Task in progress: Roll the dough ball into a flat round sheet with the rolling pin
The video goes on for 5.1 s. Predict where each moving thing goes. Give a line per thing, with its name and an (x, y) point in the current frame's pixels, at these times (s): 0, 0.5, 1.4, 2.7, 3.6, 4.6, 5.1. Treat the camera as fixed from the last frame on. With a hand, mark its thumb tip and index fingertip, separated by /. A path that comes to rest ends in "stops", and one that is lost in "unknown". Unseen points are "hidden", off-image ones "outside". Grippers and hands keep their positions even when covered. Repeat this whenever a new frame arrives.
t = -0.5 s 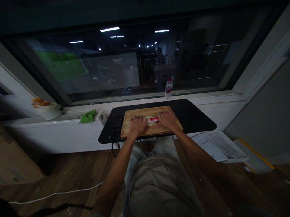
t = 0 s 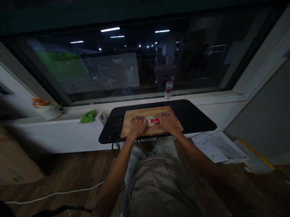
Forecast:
wooden rolling pin with red and white label: (152, 122) (152, 122) (152, 112) (152, 113) (151, 115) (152, 117) (152, 118)
left hand: (144, 119)/(144, 120) (144, 119)/(144, 120) (138, 111)/(137, 106) (138, 108)/(140, 110) (143, 114)/(143, 113) unknown
right hand: (160, 116)/(160, 115) (160, 118)/(161, 115) (162, 118)/(161, 114) (160, 116)/(158, 111) (155, 109)/(154, 106) (160, 112)/(159, 111) (160, 113)/(160, 111)

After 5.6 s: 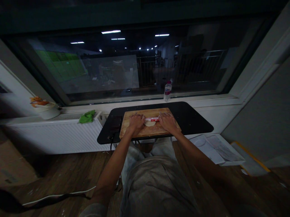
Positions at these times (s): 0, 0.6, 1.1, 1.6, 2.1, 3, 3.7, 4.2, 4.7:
right hand: (159, 116)/(159, 114) (159, 117)/(160, 114) (160, 119)/(160, 115) (160, 121)/(160, 118) (160, 123)/(160, 119) (159, 117)/(158, 115) (156, 111)/(157, 111) (158, 113)/(159, 115) (158, 116)/(160, 117)

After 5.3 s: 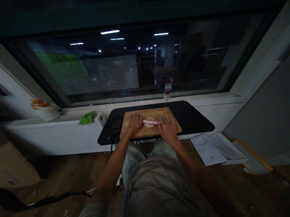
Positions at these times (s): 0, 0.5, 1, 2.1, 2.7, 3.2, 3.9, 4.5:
right hand: (159, 122)/(159, 117) (158, 128)/(158, 121) (158, 131)/(157, 122) (158, 111)/(158, 110) (160, 113)/(160, 114) (162, 116)/(162, 117) (163, 124)/(163, 118) (161, 128)/(162, 121)

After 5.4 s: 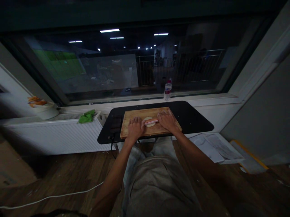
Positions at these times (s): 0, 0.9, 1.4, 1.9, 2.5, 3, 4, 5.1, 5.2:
right hand: (158, 115)/(158, 115) (152, 109)/(151, 108) (154, 111)/(153, 110) (156, 112)/(156, 113) (156, 117)/(157, 116) (155, 125)/(156, 119) (156, 113)/(157, 115) stops

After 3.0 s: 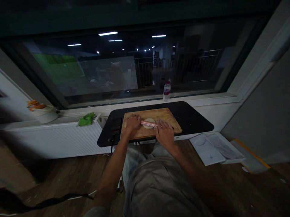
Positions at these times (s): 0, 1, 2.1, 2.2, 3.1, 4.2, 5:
right hand: (155, 126)/(156, 120) (156, 114)/(156, 116) (156, 113)/(157, 116) (156, 113)/(158, 116) (157, 115)/(159, 117) (158, 120)/(158, 118) (156, 113)/(157, 114)

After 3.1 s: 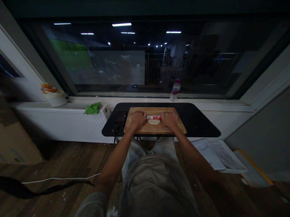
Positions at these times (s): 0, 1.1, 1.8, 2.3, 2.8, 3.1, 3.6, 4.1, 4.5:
right hand: (163, 113)/(164, 116) (163, 119)/(163, 117) (162, 111)/(162, 113) (159, 109)/(160, 111) (161, 110)/(162, 112) (163, 112)/(163, 114) (164, 117)/(164, 118) (164, 121)/(164, 118) (165, 121)/(164, 118)

